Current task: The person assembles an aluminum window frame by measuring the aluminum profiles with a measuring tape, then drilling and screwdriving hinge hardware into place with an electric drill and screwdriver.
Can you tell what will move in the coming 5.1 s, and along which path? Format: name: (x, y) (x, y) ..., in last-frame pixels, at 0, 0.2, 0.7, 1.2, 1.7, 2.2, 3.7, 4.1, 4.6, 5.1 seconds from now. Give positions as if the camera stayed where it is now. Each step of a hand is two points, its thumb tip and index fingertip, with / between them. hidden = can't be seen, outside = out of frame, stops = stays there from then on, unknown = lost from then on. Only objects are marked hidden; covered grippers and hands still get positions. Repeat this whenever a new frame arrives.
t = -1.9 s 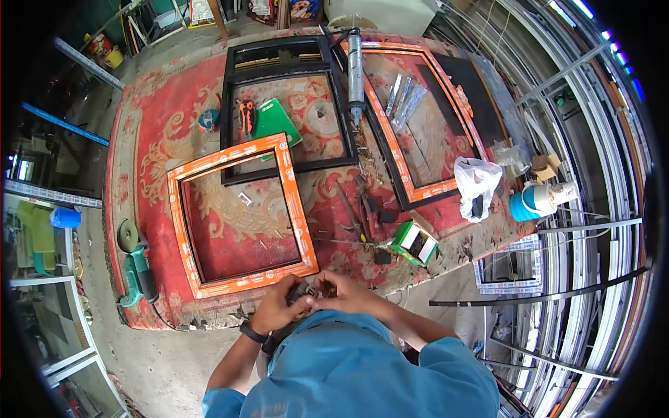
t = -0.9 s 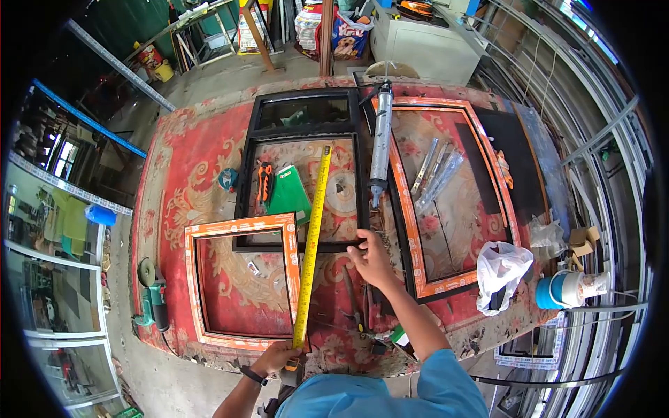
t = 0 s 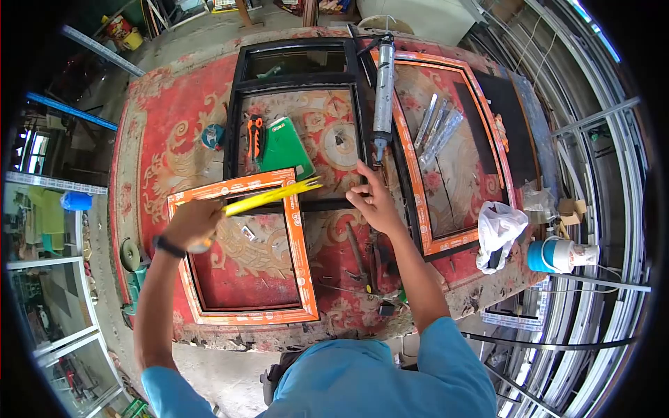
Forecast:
tape measure with yellow blade: (201, 236) (240, 187) (293, 157) (206, 168) (203, 170) (209, 173) (175, 327) (170, 319) (172, 315) (172, 314)
left hand: (223, 215)/(217, 220) (258, 176)/(250, 178) (293, 153)/(294, 154) (217, 169)/(210, 168) (213, 171)/(208, 172) (214, 175)/(219, 168) (188, 316)/(192, 312) (178, 312)/(180, 308) (180, 312)/(180, 307) (176, 310)/(175, 301)
right hand: (353, 190)/(360, 164) (354, 177)/(358, 157) (370, 164)/(379, 164) (367, 161)/(375, 166) (364, 159)/(375, 162) (366, 159)/(373, 163) (335, 289)/(339, 281) (314, 310)/(321, 309) stops

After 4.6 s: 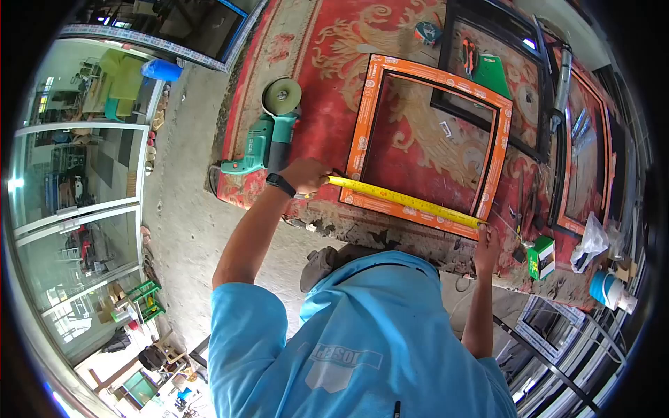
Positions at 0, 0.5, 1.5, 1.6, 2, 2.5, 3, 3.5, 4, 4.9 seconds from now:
tape measure with yellow blade: (311, 183) (310, 181) (331, 227) (331, 228) (332, 228) (331, 229) (332, 227) (331, 229) (315, 222) (311, 185)
left hand: (326, 181)/(325, 176) (325, 177)/(325, 167) (339, 217)/(337, 220) (338, 217)/(336, 219) (338, 217)/(335, 218) (338, 216)/(335, 219) (338, 216)/(338, 220) (338, 216)/(339, 220) (332, 211)/(329, 208) (328, 178)/(331, 175)
right hand: (483, 227)/(482, 228) (483, 228)/(482, 227) (395, 220)/(392, 194) (393, 219)/(390, 194) (393, 220)/(390, 194) (394, 219)/(391, 194) (394, 219)/(391, 193) (394, 219)/(390, 193) (486, 193)/(509, 188) (484, 224)/(487, 218)

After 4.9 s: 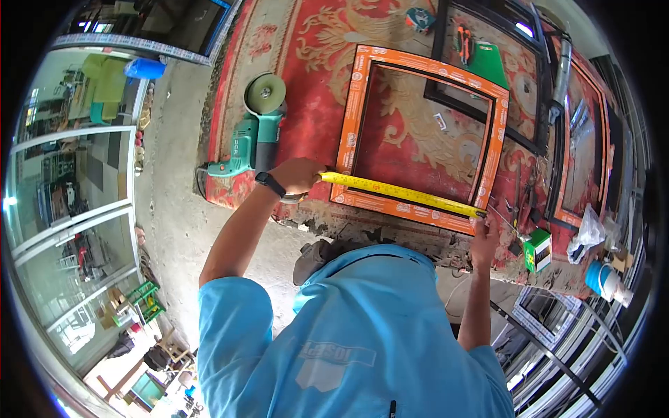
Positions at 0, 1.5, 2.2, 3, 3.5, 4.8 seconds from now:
tape measure with yellow blade: (301, 186) (302, 185) (296, 184) (295, 160) stops
small window frame with orange film: (422, 136) (422, 136) (422, 136) (421, 136) (421, 134) (423, 152)
left hand: (318, 179)/(321, 175) (321, 183)/(319, 179) (319, 179)/(320, 179) (301, 136)/(296, 142) (352, 140)/(341, 129) (496, 221)/(491, 189)
right hand: (481, 220)/(483, 214) (480, 219)/(487, 207) (501, 195)/(493, 193) (473, 167)/(484, 168) (475, 166)/(484, 168) (503, 240)/(552, 176)

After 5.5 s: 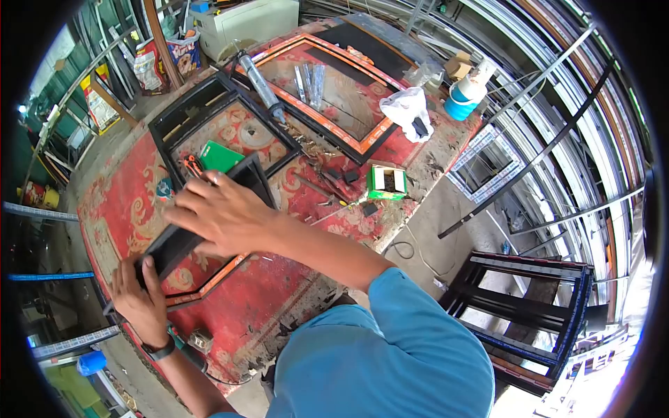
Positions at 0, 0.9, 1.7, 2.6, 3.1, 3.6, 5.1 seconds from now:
small window frame with orange film: (199, 238) (222, 259) (216, 238) (201, 309) stops
metal friction stay hinge: hidden (300, 76) (236, 34) (65, 231) (124, 327) (82, 286) (81, 285)
left hand: (145, 259)/(138, 259) (157, 253)/(156, 275) (145, 260)/(137, 261) (88, 285)/(79, 270) (129, 347)/(116, 322) (112, 291)/(112, 280) (124, 298)/(109, 281)
right hand: (198, 246)/(175, 215) (301, 92)/(302, 91) (267, 56)/(263, 53) (132, 274)/(125, 253) (151, 284)/(140, 289) (150, 290)/(141, 279) (137, 266)/(159, 289)

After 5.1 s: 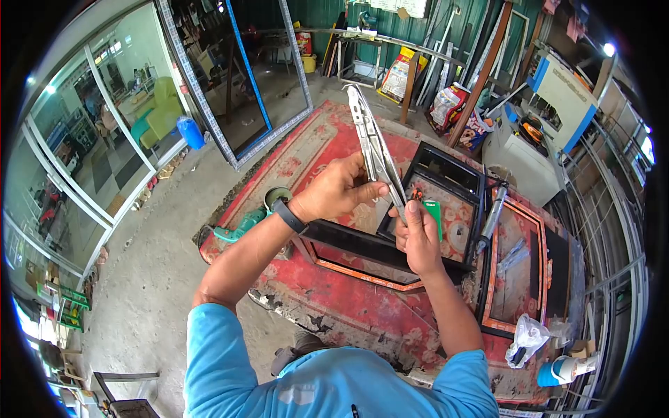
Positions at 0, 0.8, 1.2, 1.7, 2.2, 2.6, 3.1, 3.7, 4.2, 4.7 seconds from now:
small window frame with orange film: (371, 254) (371, 254) (371, 254) (371, 254) (371, 254) (351, 250) (346, 273) (351, 265) (352, 261) (348, 268)
metal friction stay hinge: (376, 152) (425, 127) (415, 133) (392, 123) (293, 138) (279, 250) (274, 270) (284, 254) (289, 255) (284, 263)
left hand: (383, 191)/(384, 176) (416, 106)/(417, 128) (390, 115)/(384, 125) (353, 111)/(336, 86) (265, 117)/(280, 114) (263, 241)/(270, 241) (261, 257)/(269, 252) (277, 237)/(279, 238) (278, 237)/(280, 235) (270, 246)/(276, 245)
right hand: (415, 201)/(394, 217) (432, 173)/(405, 186) (434, 179)/(407, 194) (419, 200)/(393, 217) (390, 209)/(382, 203) (343, 239)/(344, 223) (320, 272)/(327, 262) (315, 280)/(313, 277) (336, 254)/(333, 247) (334, 263)/(338, 256)

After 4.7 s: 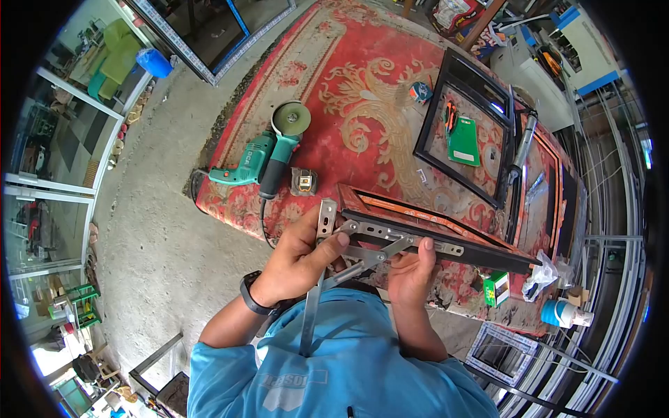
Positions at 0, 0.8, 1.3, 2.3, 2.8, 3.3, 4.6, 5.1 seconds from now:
small window frame with orange film: (434, 235) (435, 233) (436, 230) (434, 238) (434, 236) (437, 233) (440, 219) (442, 198)
metal friction stay hinge: (361, 249) (363, 246) (364, 242) (362, 248) (362, 245) (363, 237) (370, 225) (374, 205)
left hand: (345, 234)/(347, 225) (346, 233)/(350, 212) (349, 232)/(354, 211) (339, 241)/(349, 222) (340, 239)/(349, 216) (339, 233)/(351, 211) (274, 177)/(266, 163) (253, 188)/(246, 143)
right hand: (431, 240)/(425, 221) (432, 240)/(427, 218) (434, 234)/(425, 218) (431, 240)/(426, 220) (434, 237)/(423, 224) (436, 227)/(424, 221) (438, 215)/(429, 204) (447, 194)/(431, 190)

